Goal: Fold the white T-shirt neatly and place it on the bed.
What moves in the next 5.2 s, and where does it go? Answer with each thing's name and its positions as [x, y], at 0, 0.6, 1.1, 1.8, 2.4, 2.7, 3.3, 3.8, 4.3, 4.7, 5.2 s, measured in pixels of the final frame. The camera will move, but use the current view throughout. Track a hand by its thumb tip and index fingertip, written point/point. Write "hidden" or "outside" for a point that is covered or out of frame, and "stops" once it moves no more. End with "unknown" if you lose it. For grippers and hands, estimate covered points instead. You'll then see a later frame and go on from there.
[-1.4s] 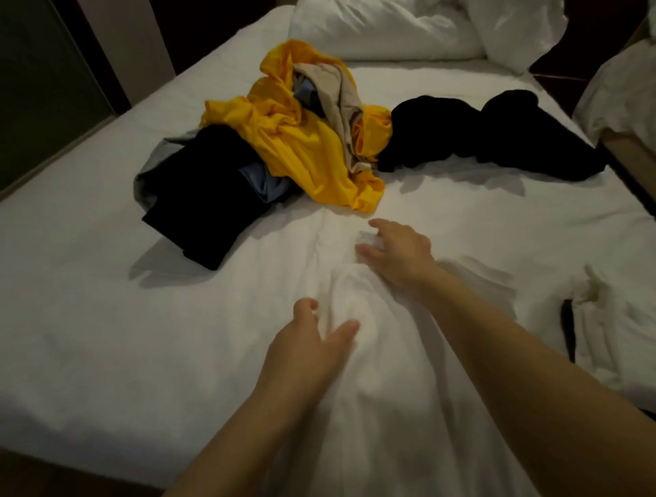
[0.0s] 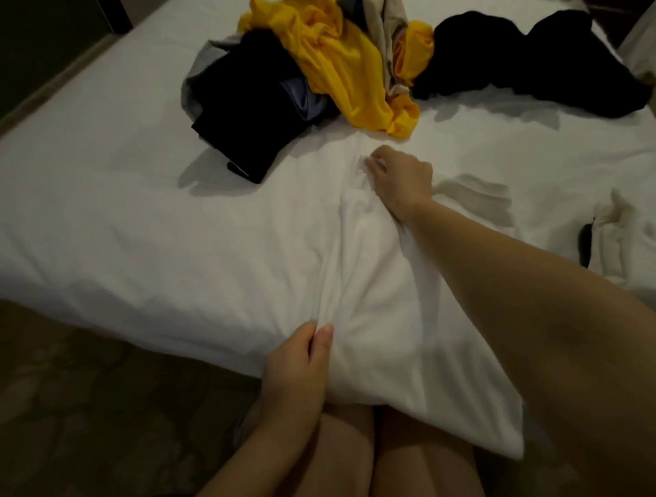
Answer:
white T-shirt: [420, 302] [414, 289] [411, 290] [418, 294] [449, 258] [432, 220] [413, 230] [542, 186] outside [637, 272] outside
left hand: [327, 322]/[313, 360] [344, 347]/[318, 322] [331, 361]/[315, 333] [341, 436]/[346, 374] [379, 272]/[363, 249] [386, 144]/[378, 156] [384, 170]/[345, 155] [542, 117]/[510, 64] outside/[654, 188] outside [651, 201]/[622, 142]
right hand: [371, 153]/[373, 157] [433, 313]/[449, 264] [463, 444]/[447, 416] [518, 439]/[507, 423] [603, 298]/[599, 318] [559, 169]/[551, 190] [492, 209]/[523, 206] outside outside outside outside

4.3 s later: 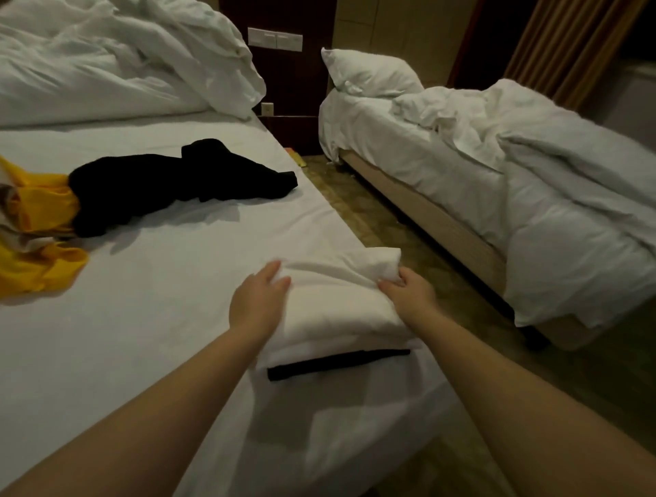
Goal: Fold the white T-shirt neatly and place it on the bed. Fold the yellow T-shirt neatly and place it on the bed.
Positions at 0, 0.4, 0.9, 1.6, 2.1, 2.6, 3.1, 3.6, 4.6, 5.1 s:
white T-shirt: [336, 297] [328, 306] [345, 283] stops
yellow printed T-shirt: [31, 261] [31, 261] [31, 261] [31, 261] outside outside hidden hidden hidden hidden
left hand: [286, 272]/[278, 255] [321, 289]/[315, 266] [246, 279]/[217, 240] outside outside outside outside outside unknown
right hand: [378, 278]/[383, 276] [321, 280]/[326, 254] [274, 257]/[294, 219] [26, 297]/[44, 273] [36, 324]/[48, 335] outside outside outside outside unknown

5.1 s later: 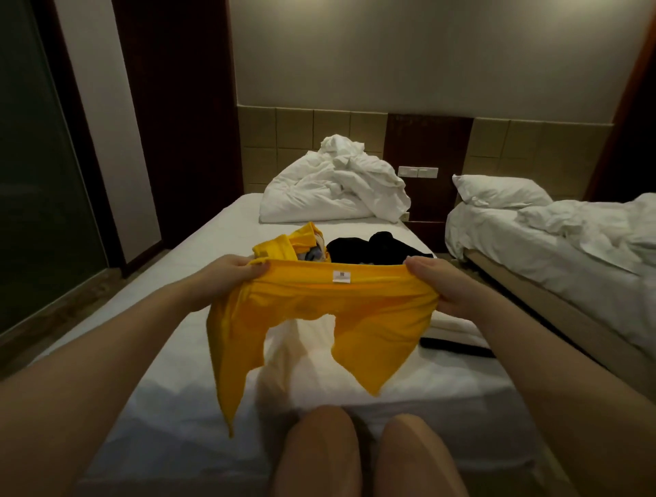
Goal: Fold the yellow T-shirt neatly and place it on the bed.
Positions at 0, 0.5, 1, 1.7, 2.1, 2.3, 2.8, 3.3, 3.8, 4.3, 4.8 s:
yellow printed T-shirt: [323, 297] [317, 276] [372, 204] [383, 194] [374, 194] [381, 184] [386, 207] [459, 179] [643, 194] outside [625, 192]
left hand: [274, 264]/[272, 274] [236, 191]/[243, 199] outside outside outside outside outside outside outside outside outside
right hand: [400, 261]/[397, 272] [433, 189]/[431, 186] outside outside outside outside outside outside unknown

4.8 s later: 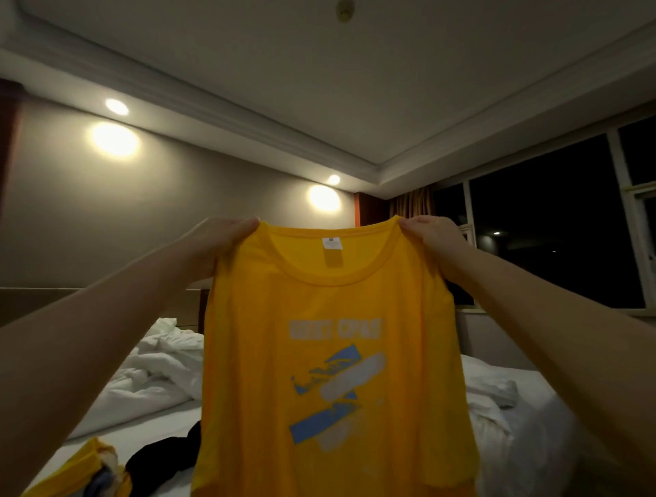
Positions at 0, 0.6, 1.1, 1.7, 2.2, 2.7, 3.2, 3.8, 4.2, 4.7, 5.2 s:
yellow printed T-shirt: [333, 379] [258, 435] outside outside outside outside [204, 370] [230, 360] [248, 363] [221, 369] [194, 364]
left hand: [264, 220]/[266, 227] [221, 253]/[216, 262] [195, 345]/[205, 354] [81, 402]/[70, 385] [62, 417]/[86, 416] [127, 317]/[136, 306] [178, 290]/[185, 276] [173, 285]/[170, 280] [252, 310]/[224, 318] [190, 335]/[187, 328] [165, 342]/[161, 322]
right hand: [401, 214]/[397, 221] [286, 254]/[293, 264] [191, 353]/[181, 360] [87, 400]/[62, 418] [48, 410]/[51, 404] [132, 283]/[139, 281] [198, 189]/[207, 193] [257, 184]/[259, 191] [231, 196]/[239, 198] [217, 206]/[226, 212] [189, 204]/[198, 209]

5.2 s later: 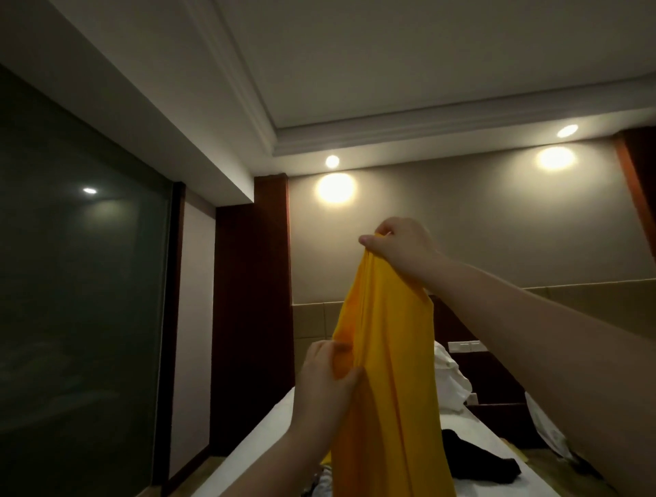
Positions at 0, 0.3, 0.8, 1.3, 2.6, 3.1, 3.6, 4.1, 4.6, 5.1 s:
yellow printed T-shirt: [390, 384] [390, 408] [425, 436] [482, 463] [455, 480] [433, 446] [394, 360] [378, 296] [408, 336] [417, 386]
left hand: [361, 360]/[354, 342] [362, 353]/[359, 341] [387, 359]/[375, 342] [423, 396]/[423, 412] [340, 357]/[344, 358] [350, 355]/[356, 364] [342, 312]/[345, 319] [328, 251]/[330, 256] [329, 256]/[328, 266] [346, 337]/[351, 344]
right hand: [359, 232]/[371, 232] [353, 234]/[364, 231] [380, 226]/[393, 224] [427, 238]/[436, 239] [469, 315]/[473, 296] [459, 314]/[459, 319] [424, 287]/[430, 290] [416, 225]/[415, 226] [433, 222]/[436, 227] [432, 302]/[436, 305]

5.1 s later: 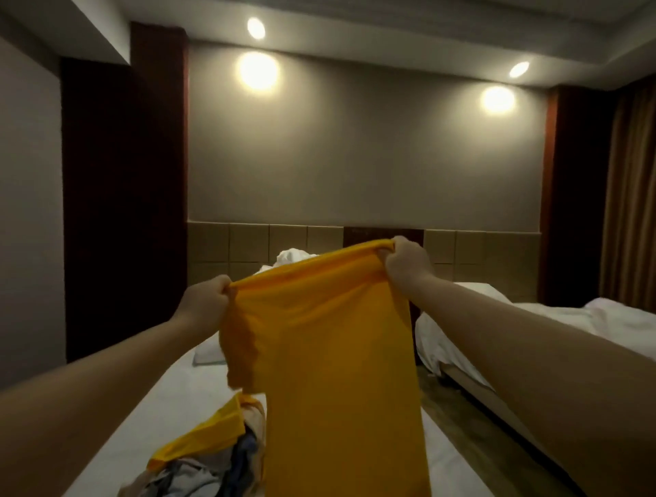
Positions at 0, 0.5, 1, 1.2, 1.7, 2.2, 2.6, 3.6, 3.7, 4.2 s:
yellow printed T-shirt: [338, 379] [346, 293] outside outside outside outside outside outside outside outside
left hand: [226, 290]/[233, 303] [265, 236]/[265, 256] outside outside unknown
right hand: [382, 243]/[385, 248] [428, 219]/[427, 226] outside outside unknown

